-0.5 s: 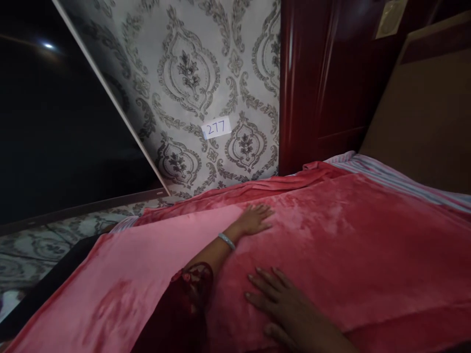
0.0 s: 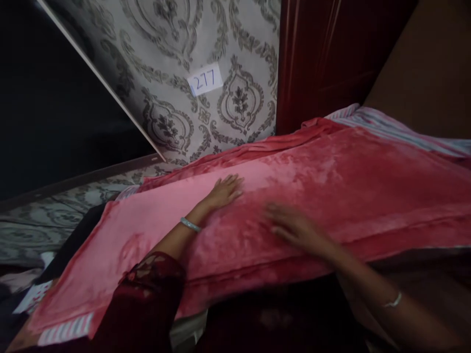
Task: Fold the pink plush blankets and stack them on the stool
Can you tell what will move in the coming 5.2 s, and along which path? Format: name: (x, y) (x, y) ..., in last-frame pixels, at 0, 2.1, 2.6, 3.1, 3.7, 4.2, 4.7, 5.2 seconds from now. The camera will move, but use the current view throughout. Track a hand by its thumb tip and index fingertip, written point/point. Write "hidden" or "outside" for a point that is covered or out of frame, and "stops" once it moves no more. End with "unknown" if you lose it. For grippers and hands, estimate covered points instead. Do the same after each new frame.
pink plush blanket: (250, 216) (225, 222) (225, 234) (241, 224) (241, 224) (252, 227) (248, 228) (237, 224)
left hand: (239, 192)/(241, 179) (61, 296)/(53, 299) (155, 211)/(158, 210) (228, 248)/(223, 231) (217, 252)/(225, 234) (246, 259)/(249, 245) (249, 262)/(249, 245) (245, 254)/(245, 244)

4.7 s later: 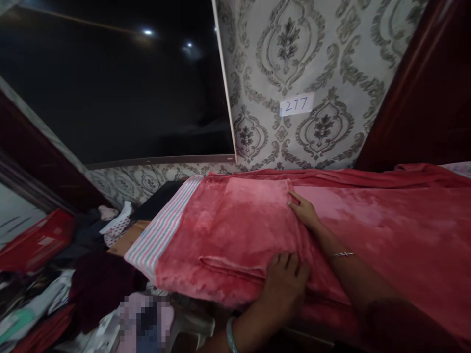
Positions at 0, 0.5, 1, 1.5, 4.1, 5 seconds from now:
pink plush blanket: (313, 245) (309, 233) (293, 223) (289, 231) (313, 228) (316, 237)
left hand: (302, 281)/(307, 265) (306, 269)/(305, 260) (282, 269)/(286, 266) (227, 257)/(229, 248) (302, 217)/(313, 204) (349, 190)/(322, 183)
right hand: (288, 202)/(288, 191) (297, 225)/(299, 209) (292, 218)/(287, 198) (294, 240)/(284, 235) outside (418, 278)/(391, 253)

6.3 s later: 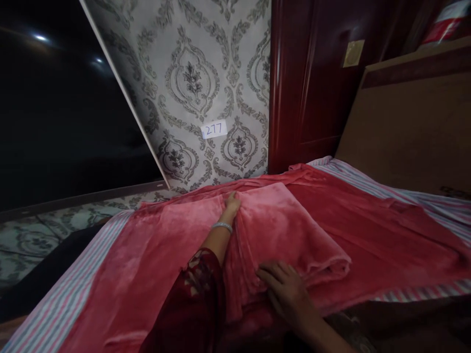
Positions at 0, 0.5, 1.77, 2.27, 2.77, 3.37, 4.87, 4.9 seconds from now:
pink plush blanket: (239, 250) (246, 244) (249, 252) (244, 245) (243, 243) (239, 246) stops
left hand: (240, 200)/(237, 191) (251, 223)/(237, 207) (248, 234)/(238, 211) (238, 205)/(237, 196) (240, 196)/(238, 189) (279, 263)/(267, 228) (215, 224)/(215, 214) (207, 229)/(206, 218)
right hand: (271, 280)/(255, 274) (269, 269)/(254, 258) (345, 269)/(334, 246) (346, 269)/(338, 245) (344, 268)/(334, 246) (279, 210)/(279, 197) (270, 200)/(268, 197) (269, 202)/(267, 198)

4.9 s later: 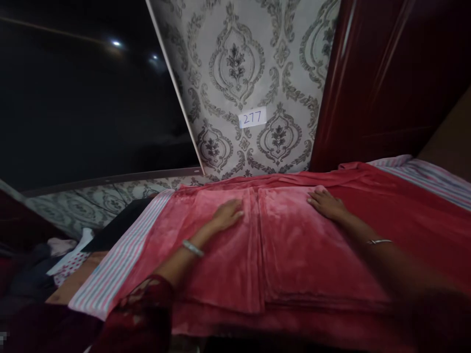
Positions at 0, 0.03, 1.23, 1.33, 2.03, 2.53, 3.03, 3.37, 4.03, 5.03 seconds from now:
pink plush blanket: (269, 245) (269, 245) (226, 236) (226, 236) (243, 240) (250, 245) (260, 241) stops
left hand: (244, 213)/(244, 203) (235, 216)/(234, 205) (168, 307)/(176, 273) (167, 303)/(177, 271) unknown
right hand: (308, 198)/(305, 195) (306, 200)/(304, 195) (207, 199)/(209, 201) (207, 198)/(209, 201) (208, 196)/(208, 196) (238, 192)/(235, 191) (230, 220)/(232, 205) (259, 233)/(253, 222) (269, 295)/(259, 272) (240, 297)/(233, 285)

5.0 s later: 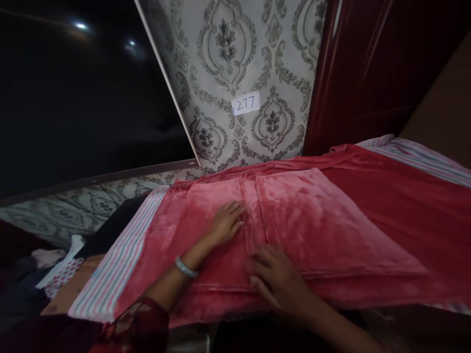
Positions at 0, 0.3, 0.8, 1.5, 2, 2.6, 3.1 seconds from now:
left hand: (241, 223)/(246, 210) (234, 223)/(234, 207) (245, 191)/(242, 182) (266, 184)/(266, 173) (268, 189)/(263, 179) (245, 199)/(242, 188) (234, 216)/(230, 203)
right hand: (250, 280)/(241, 270) (236, 299)/(224, 266) (239, 299)/(225, 270) (273, 245)/(263, 227) (271, 256)/(261, 234) (273, 254)/(262, 237) (274, 254)/(263, 238)

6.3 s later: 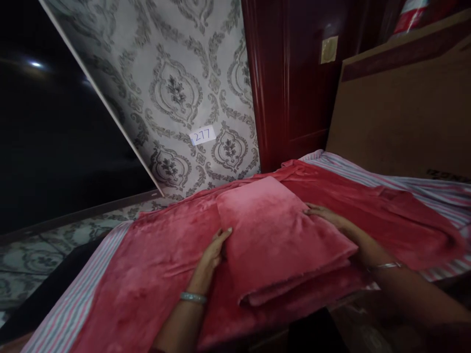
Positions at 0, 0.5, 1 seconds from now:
pink plush blanket: (278, 235) (277, 235) (257, 238)
left hand: (234, 229)/(232, 227) (245, 249)/(240, 244) unknown

